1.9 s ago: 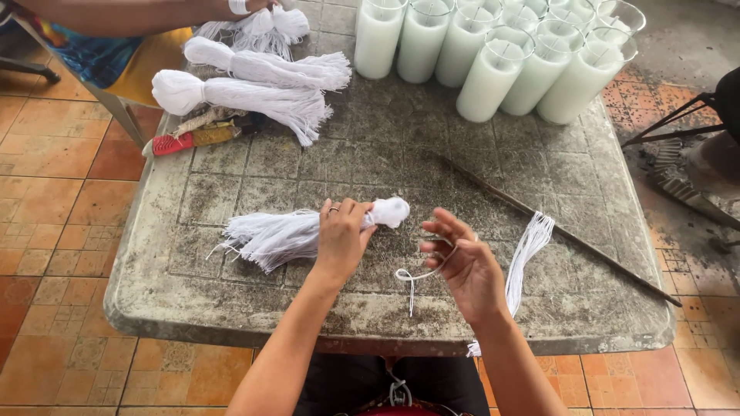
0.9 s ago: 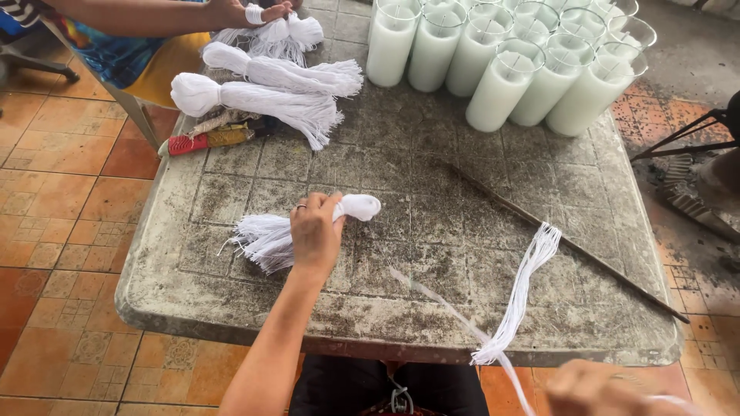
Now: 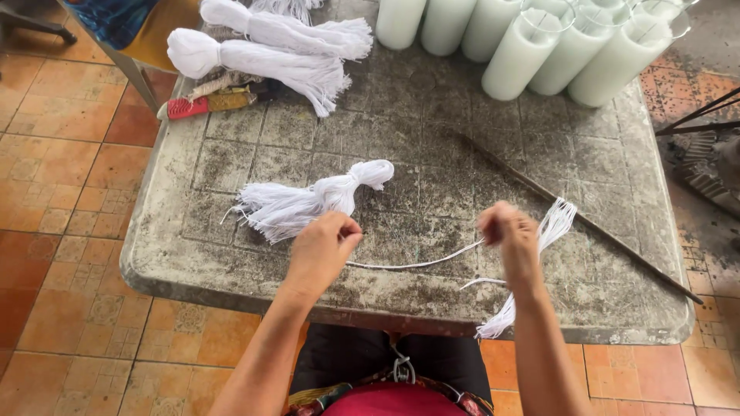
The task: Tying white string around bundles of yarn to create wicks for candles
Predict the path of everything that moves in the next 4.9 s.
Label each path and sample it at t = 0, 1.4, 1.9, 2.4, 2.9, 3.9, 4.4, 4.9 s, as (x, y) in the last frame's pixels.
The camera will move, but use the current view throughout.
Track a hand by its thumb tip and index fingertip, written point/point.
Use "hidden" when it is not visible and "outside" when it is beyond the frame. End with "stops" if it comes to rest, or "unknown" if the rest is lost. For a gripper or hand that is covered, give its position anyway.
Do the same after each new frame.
white string: (421, 263) (393, 254) (393, 247) (436, 198) (400, 224) (404, 237) (439, 229) (436, 230)
left hand: (362, 240)/(357, 238) (355, 245)/(343, 249) (393, 248)/(378, 245) (340, 221)/(350, 214) (394, 231)/(383, 233) (424, 238)/(407, 233) (449, 243)/(433, 231) (424, 232)/(436, 224)
right hand: (502, 203)/(482, 230) (406, 261)/(411, 257) (395, 258)/(391, 249) (521, 189)/(529, 193) (399, 228)/(400, 224) (433, 241)/(427, 241) (442, 227)/(445, 223) (437, 236)/(440, 233)

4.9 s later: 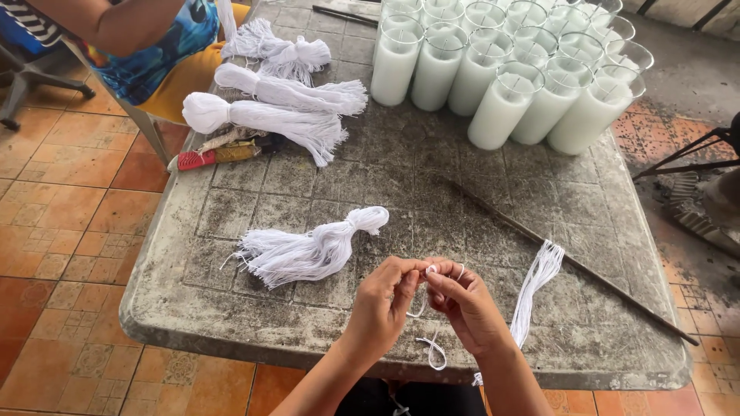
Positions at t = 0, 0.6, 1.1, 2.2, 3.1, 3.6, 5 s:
white string: (428, 273) (423, 301) (422, 296) (421, 279) (428, 318) (414, 316) (407, 257)
left hand: (417, 275)/(427, 268) (410, 277)/(406, 278) (416, 276)/(409, 280) (407, 269)/(408, 279) (416, 282)/(413, 272) (429, 270)/(430, 261) (368, 262)/(371, 245)
right hand: (430, 278)/(433, 276) (438, 272)/(428, 286) (432, 273)/(433, 284) (427, 283)/(429, 280) (424, 289)/(420, 294) (423, 292)/(437, 307) (402, 243)/(400, 237)

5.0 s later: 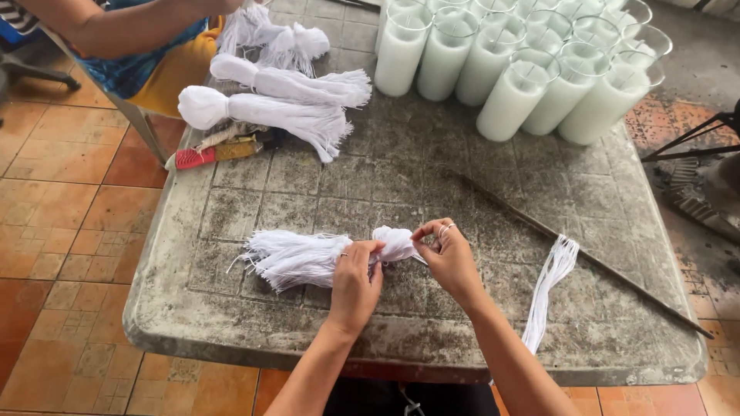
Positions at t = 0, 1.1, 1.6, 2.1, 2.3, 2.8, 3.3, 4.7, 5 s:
white string: (421, 259) (533, 401) (459, 297) (425, 277) (408, 283) (391, 301) (386, 306) (440, 313) (445, 285)
left hand: (379, 265)/(382, 247) (406, 261)/(414, 251) (436, 297)/(451, 310) (349, 302)/(344, 295) (377, 304)/(374, 299) (348, 294)/(340, 295) (337, 322)/(326, 319) (432, 304)/(422, 305) (431, 296)/(433, 299)
right hand: (415, 244)/(413, 238) (496, 367)/(495, 366) (479, 272)/(471, 268) (492, 242)/(496, 240) (420, 288)/(422, 280) (423, 305)/(432, 298) (423, 306)/(430, 297) (453, 309)/(455, 303) (449, 285)/(444, 282)

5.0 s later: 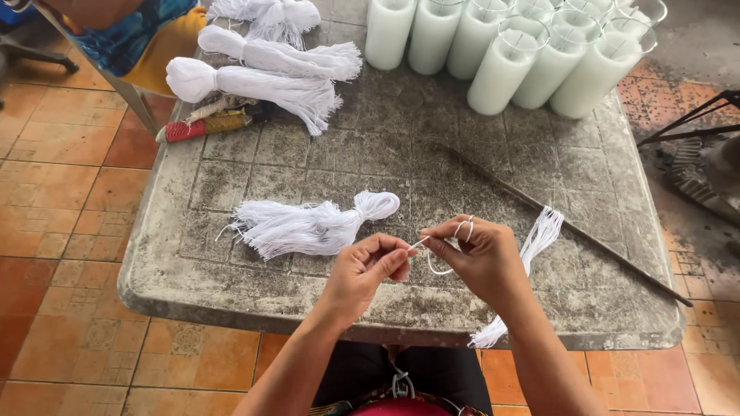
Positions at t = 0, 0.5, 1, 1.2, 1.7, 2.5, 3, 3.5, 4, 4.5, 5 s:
white string: (421, 244) (410, 261) (435, 266) (450, 275) (455, 280) (448, 280) (450, 282) (448, 279) (437, 271) (451, 286) (457, 281)
left hand: (407, 254)/(409, 258) (417, 251)/(423, 247) (464, 295)/(457, 303) (455, 261)/(441, 253) (456, 256)/(455, 253) (449, 255)/(445, 256) (449, 260)/(445, 256) (437, 251)/(433, 255) (413, 240)/(403, 235) (439, 268)/(435, 251) (444, 263)/(438, 252)
right hand: (424, 243)/(419, 241) (426, 265)/(429, 256) (446, 241)/(451, 239) (450, 248)/(453, 243) (460, 257)/(461, 253) (451, 261)/(451, 260) (453, 255)/(451, 257) (453, 248)/(446, 262) (442, 258)/(439, 265) (459, 260)/(439, 258) (478, 253)/(478, 271)

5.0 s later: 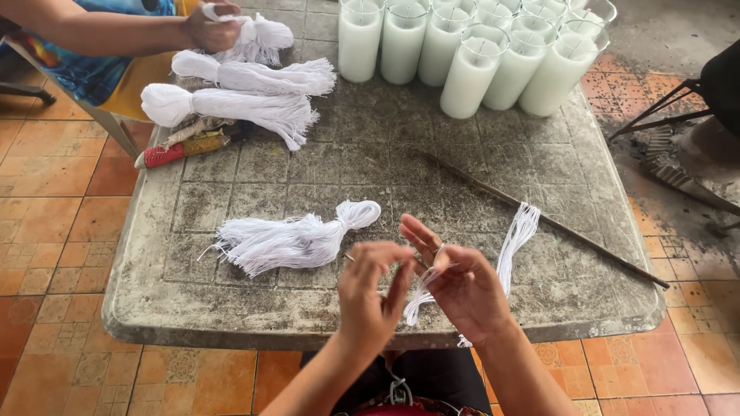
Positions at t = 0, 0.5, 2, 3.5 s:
white yarn bundle: (295, 240) (295, 240) (282, 233) (295, 238)
white string: (425, 283) (431, 274) (435, 240) (439, 240)
left hand: (413, 267)/(406, 256) (423, 277)/(416, 261) (345, 241)/(349, 217) (382, 277)/(395, 258)
right hand: (443, 254)/(444, 272) (458, 234)/(438, 236) (367, 225)/(371, 217) (488, 217)/(490, 217)

